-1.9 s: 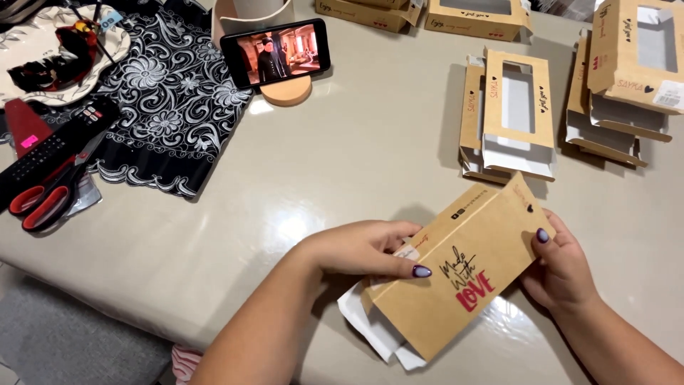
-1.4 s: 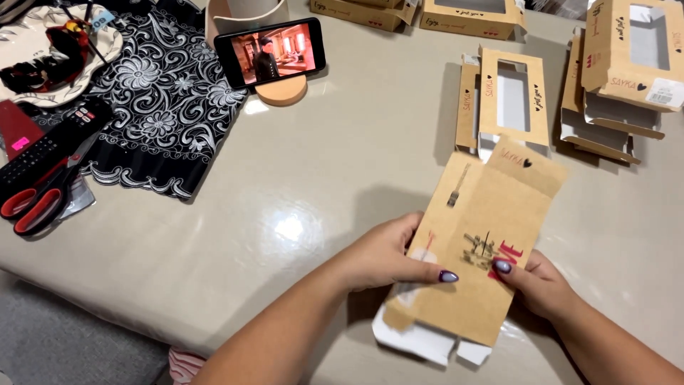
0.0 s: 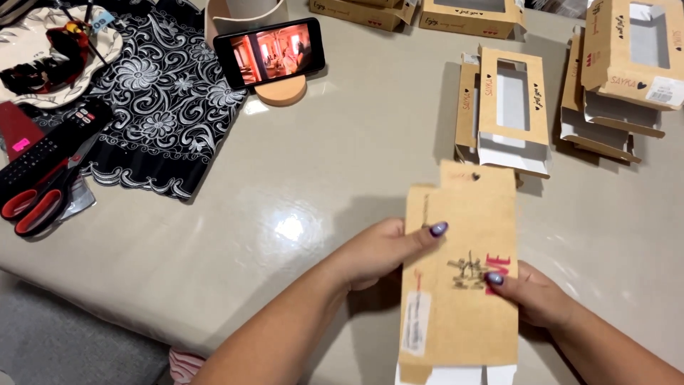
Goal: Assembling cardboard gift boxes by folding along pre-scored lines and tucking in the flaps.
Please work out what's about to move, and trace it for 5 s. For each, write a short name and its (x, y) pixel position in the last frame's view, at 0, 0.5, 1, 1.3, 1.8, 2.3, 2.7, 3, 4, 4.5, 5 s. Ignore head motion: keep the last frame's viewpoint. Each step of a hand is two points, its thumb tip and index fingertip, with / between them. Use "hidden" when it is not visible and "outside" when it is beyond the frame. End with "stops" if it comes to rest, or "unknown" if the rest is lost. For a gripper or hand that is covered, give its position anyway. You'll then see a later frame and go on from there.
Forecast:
kraft gift box printed Made With Love: (460, 273) (451, 271) (446, 255) (446, 249) (454, 221) (475, 200) (623, 49) (527, 73) (518, 80) stops
left hand: (439, 231)/(450, 247) (423, 202)/(441, 216) (433, 217)/(439, 223) (431, 230)/(443, 223) (441, 252)/(456, 245) (441, 228)/(461, 234) (422, 204)/(440, 212) (426, 215)/(443, 225) (432, 229)/(446, 234) (417, 230)/(411, 217) (391, 217)/(379, 234)
right hand: (490, 282)/(467, 279) (487, 287)/(460, 293) (485, 281)/(458, 284) (489, 280)/(460, 277) (488, 266)/(459, 256) (498, 262)/(475, 234) (618, 119)/(628, 119) (551, 106)/(567, 74) (568, 106)/(570, 94) (454, 50)/(459, 67) (428, 20)/outside

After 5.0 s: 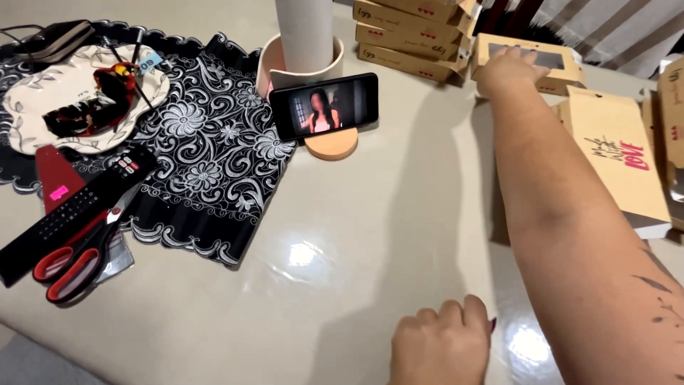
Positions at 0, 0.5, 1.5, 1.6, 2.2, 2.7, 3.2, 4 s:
kraft window gift box: (531, 63) (531, 63) (522, 71) (525, 70) (531, 79) (542, 95) (583, 270) (555, 275)
left hand: (473, 307)/(462, 329) (489, 323)/(470, 315) (460, 321)/(471, 347) (466, 340)/(471, 341) (492, 334)/(466, 316) (478, 306)/(410, 217) (499, 329)/(482, 253) (468, 287)/(473, 266)
right hand: (494, 79)/(509, 45) (472, 69)/(508, 44) (465, 62)/(519, 50) (467, 63)/(521, 52) unknown

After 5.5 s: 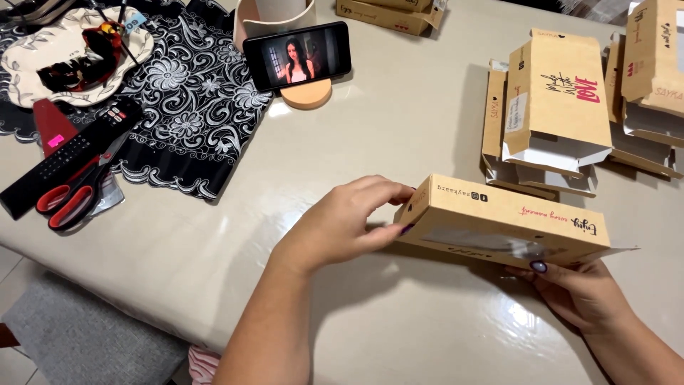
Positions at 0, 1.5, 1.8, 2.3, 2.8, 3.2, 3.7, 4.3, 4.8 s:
kraft window gift box: (500, 222) (500, 220) (504, 242) (499, 238) (481, 260) (475, 287) (480, 272) (459, 212) (409, 273)
left hand: (398, 225)/(412, 198) (386, 204)/(399, 160) (399, 208)/(423, 169) (417, 227)/(452, 191) (390, 214)/(410, 219) (403, 265)/(441, 235) (450, 278)/(448, 200) (434, 211)/(422, 190) (398, 197)/(392, 176)
right hand: (540, 270)/(537, 222) (549, 256)/(528, 227) (548, 268)/(529, 243) (539, 267)/(526, 236) (549, 266)/(528, 236) (546, 278)/(532, 243) (572, 268)/(560, 219) (493, 292)/(526, 232) (484, 338)/(465, 243)

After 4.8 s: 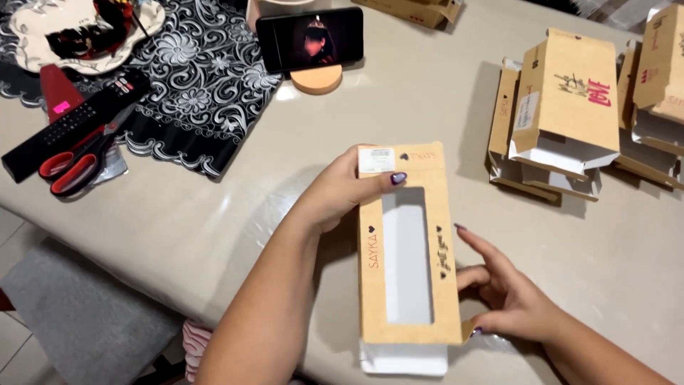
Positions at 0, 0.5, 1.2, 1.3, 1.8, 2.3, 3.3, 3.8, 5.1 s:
kraft window gift box: (406, 257) (442, 306) (436, 283) (434, 280) (453, 260) (455, 254) (464, 224) (465, 215) (445, 242)
left hand: (402, 180)/(397, 160) (462, 237)/(453, 221) (442, 190)/(418, 190) (443, 191)/(419, 186) (456, 224)/(433, 171) (449, 216)/(418, 160) (433, 190)/(441, 189) (448, 220)/(453, 212) (420, 168)/(433, 186)
right hand: (475, 325)/(463, 233) (488, 260)/(467, 231) (503, 264)/(505, 216) (486, 268)/(504, 206) (504, 237)/(510, 224) (507, 234)/(490, 219) (509, 271)/(468, 235) (484, 270)/(471, 249) (472, 281)/(455, 268)

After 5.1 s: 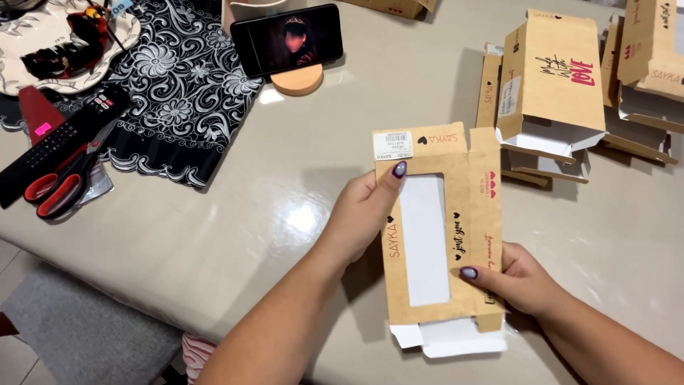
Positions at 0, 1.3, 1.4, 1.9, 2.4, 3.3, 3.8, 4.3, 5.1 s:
kraft gift box printed Made With Love: (554, 80) (554, 80) (554, 80) (554, 80) (530, 70) (503, 8) outside stops
kraft window gift box: (436, 237) (603, 54) (596, 52) (581, 69) (568, 60) outside outside stops
kraft window gift box with barcode sticker: (656, 43) (656, 43) (656, 43) (656, 43) (656, 43) (656, 43) (656, 43) (672, 31) (529, 120)
flattened kraft window box: (548, 166) (548, 166) (548, 166) (548, 166) (527, 151) (518, 77) (524, 72) stops
flattened kraft window box: (488, 96) (488, 96) (488, 96) (488, 96) (493, 97) (479, 41) stops
left hand: (401, 166)/(418, 183) (415, 183)/(432, 185) (417, 184)/(430, 187) (425, 194)/(438, 196) (422, 203)/(435, 200) (426, 217)/(443, 215) (429, 218)/(447, 214) (425, 210)/(440, 210) (355, 155)/(319, 101)
right hand: (467, 274)/(450, 263) (637, 124)/(639, 96) (630, 108)/(625, 95) (612, 180)/(665, 150) (529, 188)/(553, 193) (539, 119)/(533, 117) (568, 82)/(577, 101) (627, 37)/outside (540, 223)/(613, 132)

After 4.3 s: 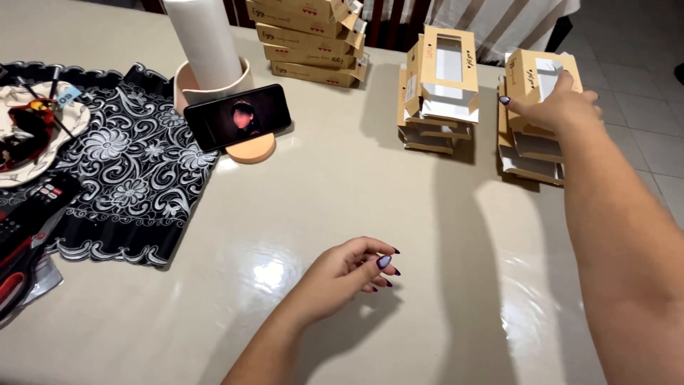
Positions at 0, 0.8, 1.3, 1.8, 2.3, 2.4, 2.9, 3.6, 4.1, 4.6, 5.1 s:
kraft window gift box with barcode sticker: (543, 86) (453, 167) (384, 275) (399, 231) (460, 268) (464, 264) (441, 251) (401, 287) (429, 258) (443, 274) (452, 271)
left hand: (379, 260)/(392, 256) (308, 225)/(272, 183) (408, 294)/(378, 231) (376, 257)/(355, 214) (408, 304)/(424, 283) (407, 305)/(433, 300) (405, 314)/(413, 281) (416, 311)/(410, 293) (386, 359)/(394, 284) (428, 371)/(401, 308) (394, 318)/(380, 303)
right hand: (507, 100)/(564, 78) (474, 255)/(504, 180) (424, 301)/(395, 294) (451, 271)/(541, 217) (517, 315)/(531, 267) (507, 310)/(525, 255) (492, 315)/(525, 225) (469, 352)/(450, 337) (496, 251)/(504, 229) (509, 292)/(524, 264) (506, 294)/(497, 298)

